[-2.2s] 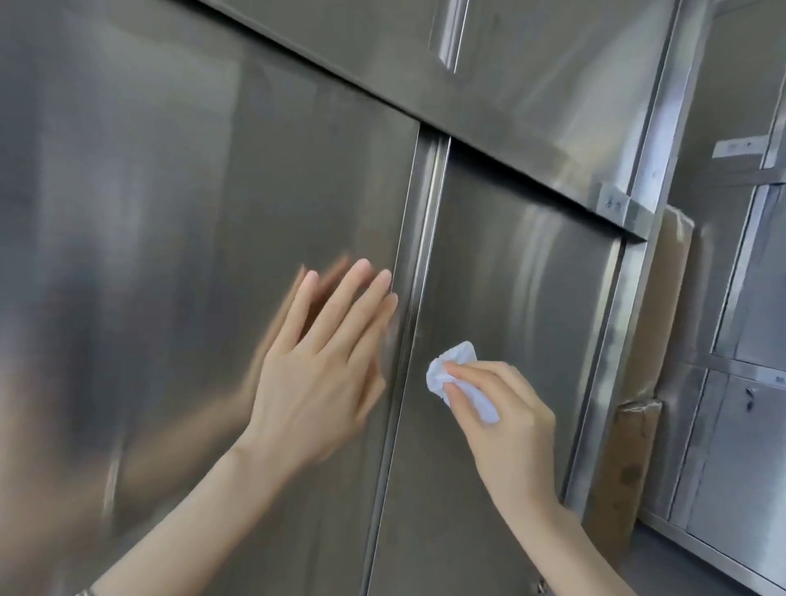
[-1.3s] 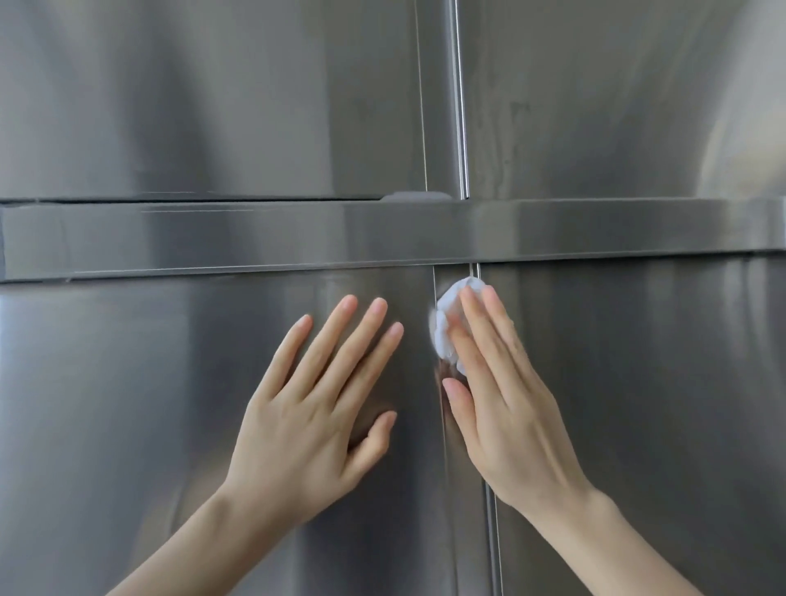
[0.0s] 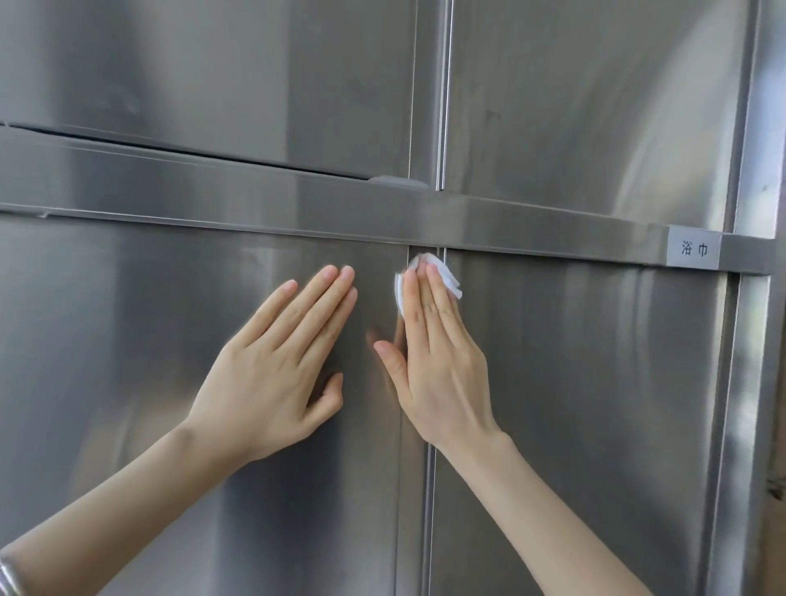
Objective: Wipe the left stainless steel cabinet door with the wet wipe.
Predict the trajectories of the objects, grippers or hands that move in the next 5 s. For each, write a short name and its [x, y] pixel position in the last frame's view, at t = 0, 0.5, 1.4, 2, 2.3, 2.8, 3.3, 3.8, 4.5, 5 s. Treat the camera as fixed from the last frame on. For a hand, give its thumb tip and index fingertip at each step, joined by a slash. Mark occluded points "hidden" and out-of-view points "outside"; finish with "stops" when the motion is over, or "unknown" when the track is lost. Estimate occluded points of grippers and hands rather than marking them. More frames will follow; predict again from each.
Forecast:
white wet wipe: [425, 281] [426, 304] [424, 335] [420, 425] [416, 484] outside outside outside outside outside
left hand: [335, 361]/[344, 282] [335, 358]/[344, 281] [340, 361]/[346, 280] [334, 471]/[357, 398] [337, 572]/[346, 489] outside outside outside outside outside
right hand: [381, 333]/[419, 276] [378, 348]/[417, 293] [385, 372]/[418, 318] [388, 468]/[416, 414] [384, 524]/[409, 465] outside/[408, 595] outside outside outside outside

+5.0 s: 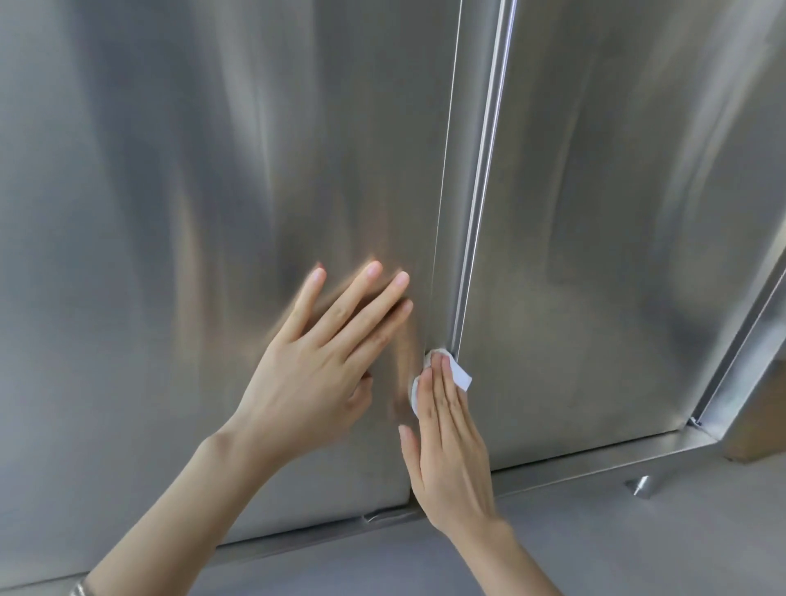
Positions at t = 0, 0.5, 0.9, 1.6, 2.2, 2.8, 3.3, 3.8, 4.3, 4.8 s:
white wet wipe: [440, 379] [427, 476] [427, 503] [636, 359] [630, 269] outside outside outside outside outside
stainless steel sliding cabinet door: [614, 209] [614, 209] [614, 209] [614, 209] [614, 209] [614, 209] [614, 209] [567, 108] [559, 85] [622, 20]
left hand: [355, 357]/[400, 290] [354, 352]/[399, 288] [355, 351]/[400, 289] [466, 350]/[509, 295] [590, 235]/[615, 199] outside outside [774, 112]/outside [685, 122]/[729, 63] [768, 15]/outside
right hand: [410, 411]/[428, 362] [415, 510]/[424, 468] [426, 543]/[411, 510] [631, 366]/[624, 351] [625, 285]/[626, 259] outside outside outside outside outside

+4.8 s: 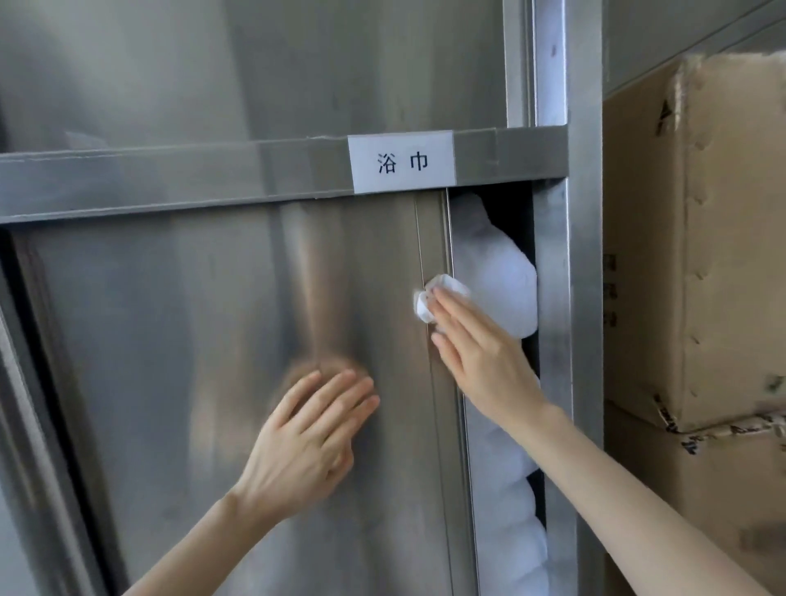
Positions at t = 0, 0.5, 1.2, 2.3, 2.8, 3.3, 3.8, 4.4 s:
white wet wipe: [440, 299] [433, 233] [434, 205] [444, 345] [451, 400] [456, 442] [461, 510] [462, 542]
left hand: [341, 422]/[371, 386] [336, 301]/[347, 243] [337, 298]/[346, 239] [352, 379]/[370, 319] [359, 423]/[378, 366] [364, 472]/[383, 414] [380, 579]/[394, 518] [408, 582]/[399, 519]
right hand: [440, 328]/[437, 296] [399, 289]/[428, 234] [397, 250]/[430, 200] [413, 391]/[439, 344] [423, 440]/[446, 396] [430, 480]/[450, 436] [447, 542]/[456, 499] [451, 578]/[453, 533]

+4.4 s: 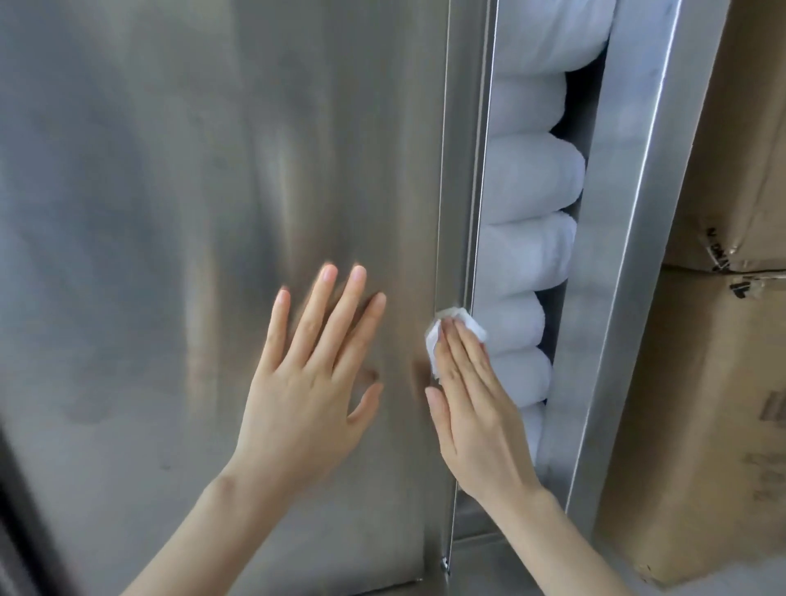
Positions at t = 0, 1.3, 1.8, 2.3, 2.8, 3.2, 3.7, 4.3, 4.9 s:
white wet wipe: [452, 335] [446, 394] [443, 441] [440, 473] [441, 472] [437, 526] [436, 583] [433, 593] outside
stainless steel sliding cabinet door: [233, 258] [233, 258] [233, 258] [233, 258] [233, 258] [233, 258] [233, 258] [262, 339] [285, 340]
left hand: [372, 373]/[368, 291] [353, 443]/[394, 370] [353, 440]/[390, 369] [360, 445]/[391, 370] [359, 443]/[391, 367] [359, 455]/[392, 367] [359, 461]/[393, 368] [368, 463]/[403, 366] [391, 461]/[431, 363]
right hand: [432, 373]/[440, 328] [426, 438]/[437, 396] [422, 488]/[434, 436] [429, 515]/[435, 469] [431, 507]/[439, 464] [447, 567]/[436, 527] outside outside outside

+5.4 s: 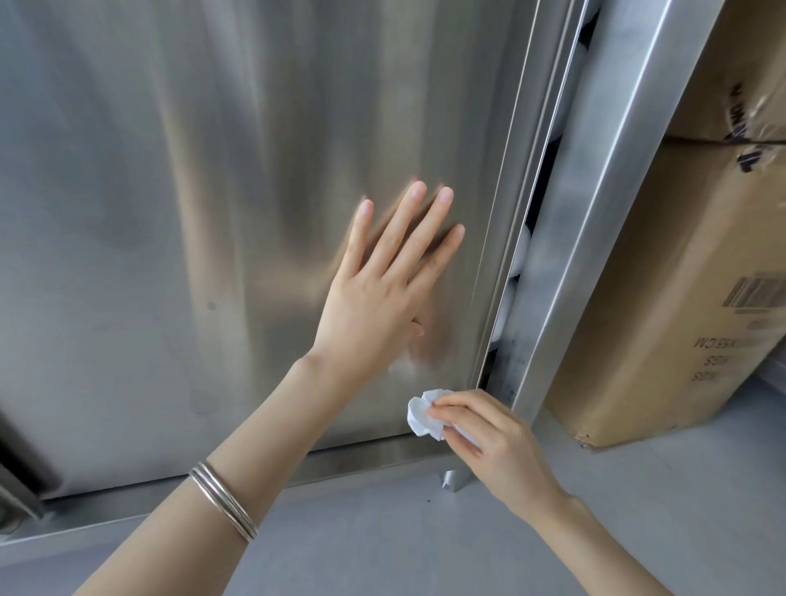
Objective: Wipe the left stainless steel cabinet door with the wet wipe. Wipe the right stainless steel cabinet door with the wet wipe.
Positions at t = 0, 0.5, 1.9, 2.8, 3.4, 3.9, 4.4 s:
white wet wipe: [432, 414] [453, 380] hidden hidden hidden hidden hidden
stainless steel sliding cabinet door: [270, 209] [295, 176] hidden hidden hidden hidden hidden
left hand: [401, 324]/[450, 217] [413, 315]/[468, 221] unknown
right hand: [450, 415]/[433, 412] [476, 378]/[460, 377] unknown

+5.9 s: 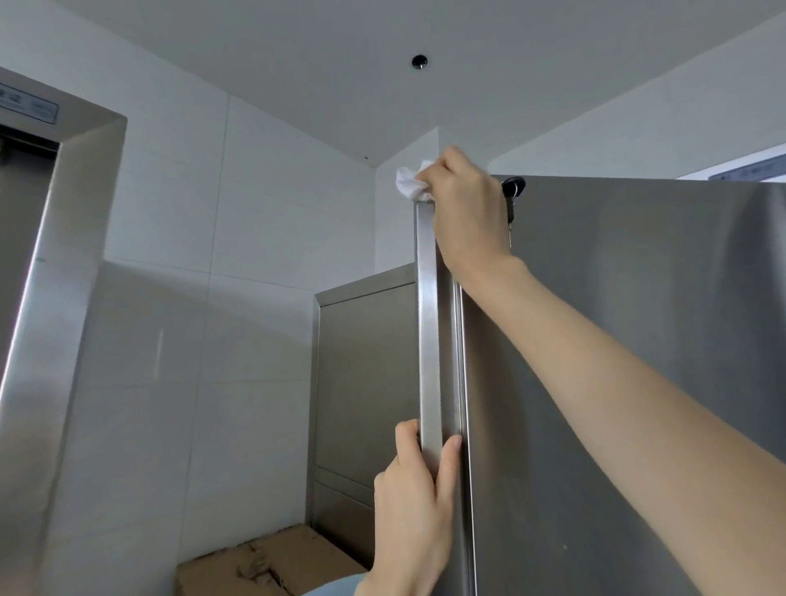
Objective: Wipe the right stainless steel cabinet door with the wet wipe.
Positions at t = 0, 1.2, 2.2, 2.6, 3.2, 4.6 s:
white wet wipe: [416, 182] [421, 346] [423, 441] [422, 485] [425, 527] [507, 444]
hinged stainless steel cabinet door with keys: [626, 412] [625, 421] [596, 414] [598, 412] [580, 415] [573, 412]
left hand: [456, 440]/[439, 443] [465, 572]/[431, 529] [381, 374]/[394, 373] [434, 321]/[416, 352] [430, 325]/[413, 358] [446, 400]/[438, 373]
right hand: [443, 181]/[430, 172] [444, 357]/[435, 351] [445, 440]/[437, 437] [443, 488]/[437, 482] [445, 528]/[434, 523] [516, 452]/[510, 446]

